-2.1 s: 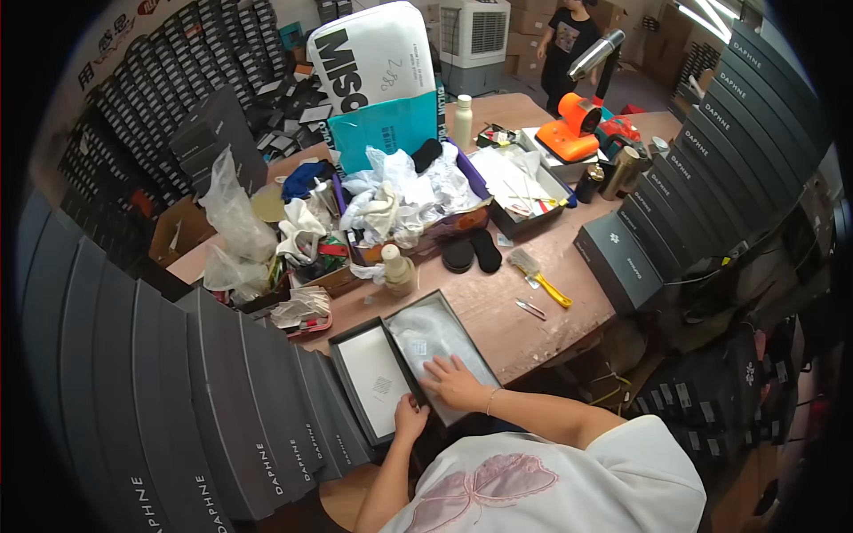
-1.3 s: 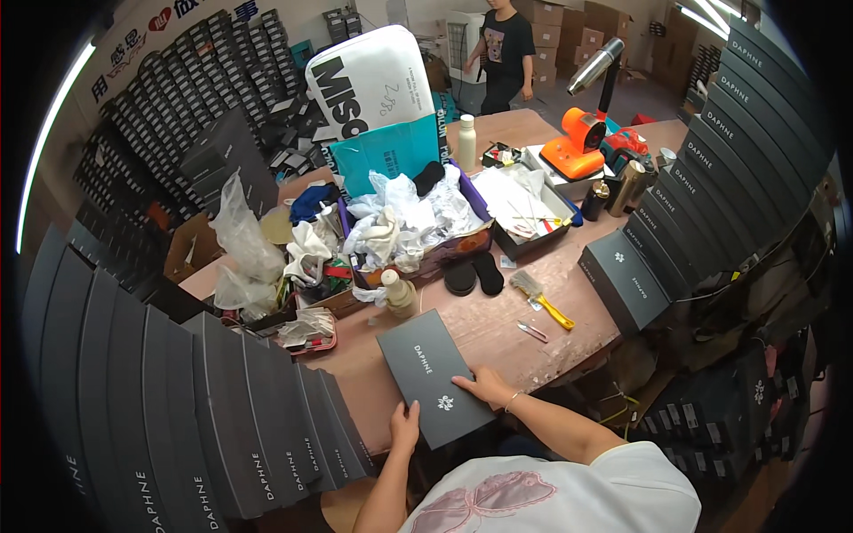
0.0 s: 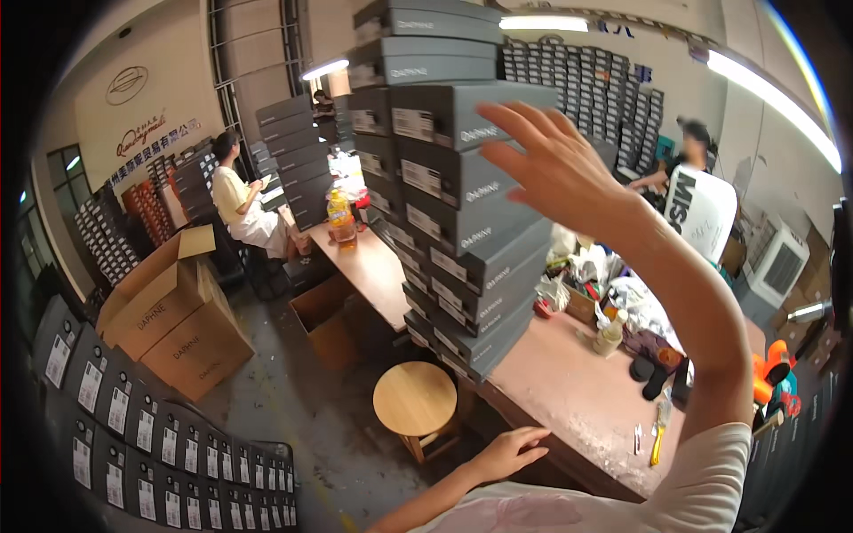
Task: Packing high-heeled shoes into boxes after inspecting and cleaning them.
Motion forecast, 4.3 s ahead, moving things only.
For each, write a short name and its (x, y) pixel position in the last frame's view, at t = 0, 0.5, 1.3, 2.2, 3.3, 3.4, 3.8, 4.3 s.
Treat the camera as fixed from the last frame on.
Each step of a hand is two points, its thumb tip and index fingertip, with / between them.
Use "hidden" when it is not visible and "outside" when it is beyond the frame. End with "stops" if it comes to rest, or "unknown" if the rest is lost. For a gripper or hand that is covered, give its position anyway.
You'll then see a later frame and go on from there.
gray shoebox base: (446, 125) (525, 150) (586, 410) (597, 404) (599, 393) stops
gray Daphne shoebox lid: (496, 107) (545, 110) (581, 412) (526, 372) stops
white foam wrapping sheet: hidden hidden hidden (611, 382) (576, 387) (567, 382) stops
white paper tags: hidden hidden hidden (610, 405) (613, 419) (610, 409) (583, 413) (571, 393)
white fabric shoe bag: hidden hidden hidden hidden (610, 387) (610, 387) (610, 387) (646, 427)
left hand: (544, 452)/(548, 430) (522, 413)/(522, 377) (566, 407)/(557, 412) (580, 476)/(591, 473) (597, 393)/(602, 387) (601, 393)/(604, 400) (584, 402)/(584, 403) (572, 405)/(575, 404)
right hand: (516, 197)/(489, 150) (572, 184)/(569, 179) (597, 433)/(595, 440) (580, 398)/(585, 386) (609, 430)/(617, 423) (614, 411)/(617, 405) (581, 439)/(584, 428) (638, 448)/(647, 441)

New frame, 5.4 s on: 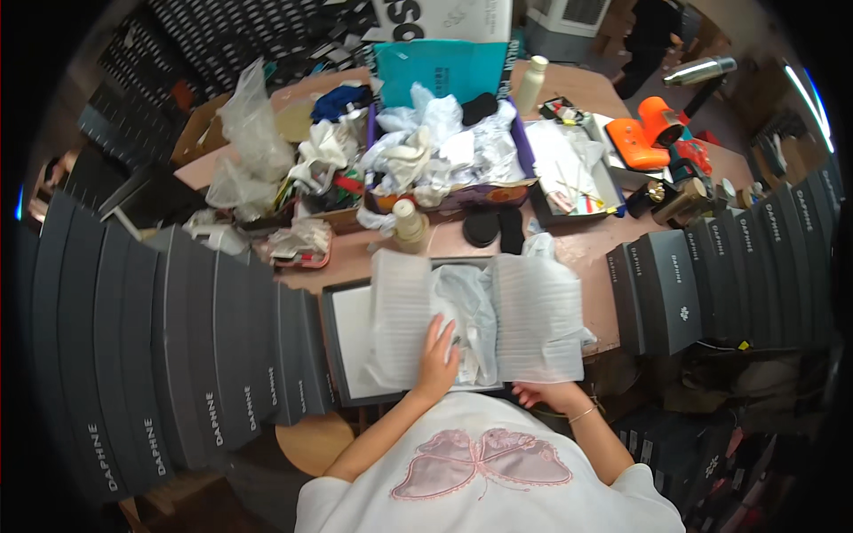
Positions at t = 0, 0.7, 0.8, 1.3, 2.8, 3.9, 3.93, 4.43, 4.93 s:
white foam wrapping sheet: (473, 321) (462, 311) (460, 317) (440, 316) stops
white fabric shoe bag: (467, 317) (448, 316) (448, 316) (442, 315) (397, 299) (334, 305) stops
black high-heeled shoe: hidden hidden hidden hidden (460, 368) (418, 367) (422, 368) (423, 371) (417, 378)
crumpled white paper ball: hidden hidden hidden hidden hidden (411, 337) (412, 338) (442, 293) (442, 293)
left hand: (458, 350)/(450, 321) (419, 335)/(418, 317) (416, 336)/(414, 321) (443, 347)/(438, 335) (317, 256)/(327, 265) (377, 338)/(422, 349) (378, 342)/(422, 352) (376, 353)/(421, 359) (376, 360)/(419, 368)
right hand: (522, 379)/(515, 382) (486, 310)/(483, 300) (474, 310)/(470, 305) (455, 307)/(446, 284) (457, 401)/(453, 352) (419, 350)/(418, 339) (418, 351)/(419, 341) (419, 347)/(419, 338) (436, 346)/(435, 337)

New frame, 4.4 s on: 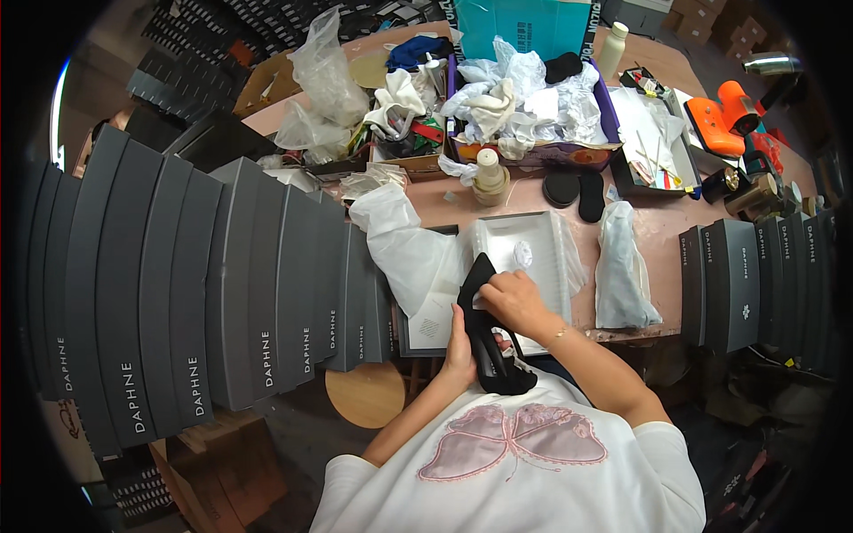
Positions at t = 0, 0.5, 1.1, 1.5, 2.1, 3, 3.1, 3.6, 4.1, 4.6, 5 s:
black high-heeled shoe: (492, 328) (484, 333) (474, 337) (474, 374) (517, 438) (462, 375) (469, 361) (479, 335) (472, 345) (482, 356) (471, 340)
crumpled white paper ball: (521, 255) (521, 255) (521, 255) (521, 255) (521, 255) (521, 255) (521, 255) (521, 255) (521, 255) (521, 255) (520, 234)
curved white foam strip: hidden (504, 292) (517, 257) (517, 257) (517, 257) (517, 257) (517, 257) (517, 257) (512, 255) (487, 280) (459, 306)
white triangular toe insert: hidden (477, 307) (511, 271) (524, 280) (524, 280) (524, 280) (520, 278) (480, 332) (461, 317) stops
left hand: (446, 303)/(491, 315) (445, 311)/(488, 324) (430, 321)/(472, 330) (433, 344)/(473, 349) (513, 379)/(520, 368) (432, 362)/(463, 371) (435, 345)/(469, 357) (444, 327)/(478, 320) (431, 334)/(475, 339) (455, 342)/(484, 343) (434, 330)/(477, 342)
right hand: (491, 301)/(494, 292) (509, 303)/(511, 293) (519, 304)/(520, 284) (437, 333)/(454, 343) (509, 469)/(514, 428) (531, 328)/(528, 307) (538, 294)/(531, 277) (504, 346)/(494, 331) (516, 265)/(520, 251) (464, 311)/(447, 287) (513, 253)/(512, 233)

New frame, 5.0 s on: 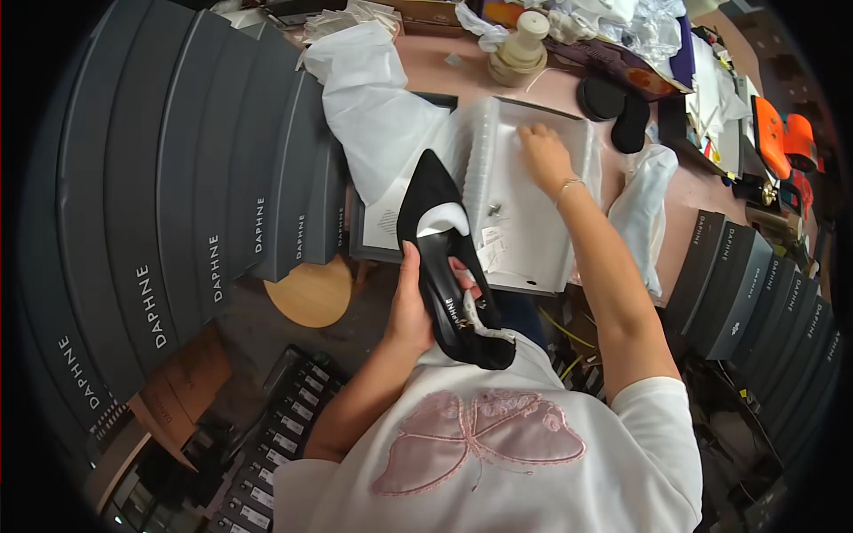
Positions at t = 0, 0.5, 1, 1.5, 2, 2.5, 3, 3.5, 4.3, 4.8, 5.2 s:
black high-heeled shoe: (448, 264) (470, 248) (492, 257) (419, 193) (521, 244) (533, 244) (558, 260) (545, 259) (564, 235) (476, 231) (397, 208)
crumpled white paper ball: (534, 135) (470, 213) (502, 207) (420, 140) hidden hidden hidden hidden hidden hidden hidden
curved white foam strip: (443, 217) (467, 199) (504, 196) (420, 124) hidden hidden hidden hidden hidden (482, 159) (497, 166)
left hand: (400, 243)/(456, 267) (425, 223)/(489, 226) (449, 209)/(510, 259) (380, 159)/(438, 170) (404, 161)/(443, 153) (439, 152)/(471, 161) (533, 255)/(492, 170) (529, 265)/(494, 172) (528, 287)/(494, 174) (478, 220)/(479, 184) (418, 182)/(483, 172)
right hand: (517, 154)/(521, 129) (481, 237)/(472, 218) (499, 208)/(532, 130) (476, 323)/(532, 219) (625, 257)/(582, 252) (622, 275)/(587, 267) (633, 300)/(593, 281) (610, 313)/(582, 299) (628, 304)/(599, 284) (471, 349)/(490, 322) (524, 334)/(534, 310)

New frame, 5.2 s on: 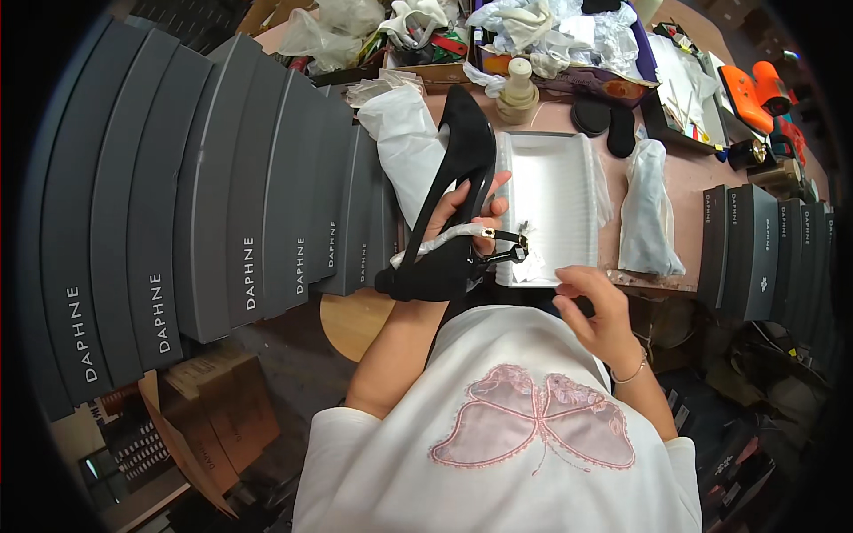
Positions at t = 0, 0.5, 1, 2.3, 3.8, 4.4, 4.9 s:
white fabric shoe bag: (648, 212) (648, 212) (633, 208) (535, 298) (398, 232) stops
black high-heeled shoe: (446, 207) (492, 202) (542, 206) stops
black high-heeled shoe: hidden hidden hidden (593, 250) (520, 240) (426, 234) (458, 173)
curved white foam strip: (515, 174) (528, 181) (539, 187) (539, 187) (539, 187) (539, 187) hidden
crumpled white paper ball: hidden hidden hidden hidden (530, 218) (572, 182) hidden
curved white foam strip: hidden hidden hidden hidden (533, 204) (571, 170) (559, 161)
white triangular toe insert: hidden hidden hidden hidden hidden (427, 207) (457, 145)
left hand: (459, 184)/(504, 176) (495, 192)/(522, 190) (576, 234)/(563, 216) (484, 279)/(505, 262) (496, 202)/(545, 239) (405, 207)/(431, 229) (429, 140)/(475, 169)
right hand: (560, 300)/(563, 274) (553, 308)/(555, 280) (630, 233)/(640, 218) (597, 257)/(583, 211) (546, 231)/(556, 197) (566, 198)/(570, 183) (535, 177)/(533, 162)

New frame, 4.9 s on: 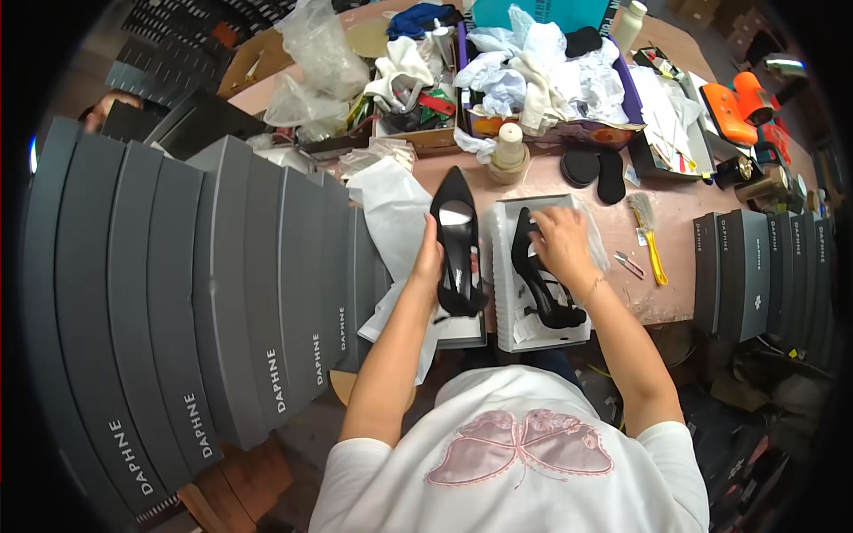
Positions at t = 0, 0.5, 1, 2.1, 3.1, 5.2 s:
black high-heeled shoe: (458, 244) (434, 318) (438, 243) (489, 332) (497, 319) (501, 314)
curved white foam strip: (557, 227) (547, 217) (547, 217) (547, 217) (547, 217) (495, 280)
white triangular toe insert: (456, 213) (526, 254) (551, 255) (551, 255) (532, 287) (496, 290)
left hand: (428, 213)/(475, 238) (407, 297)/(442, 305) (424, 215)/(432, 224) (458, 262)/(487, 275) (458, 286)/(505, 282) (471, 288)/(514, 300)
right hand: (533, 241)/(531, 227) (536, 289)/(536, 274) (518, 304)/(518, 280) (471, 364)/(475, 322) (546, 291)/(547, 280) (538, 218)/(539, 196)

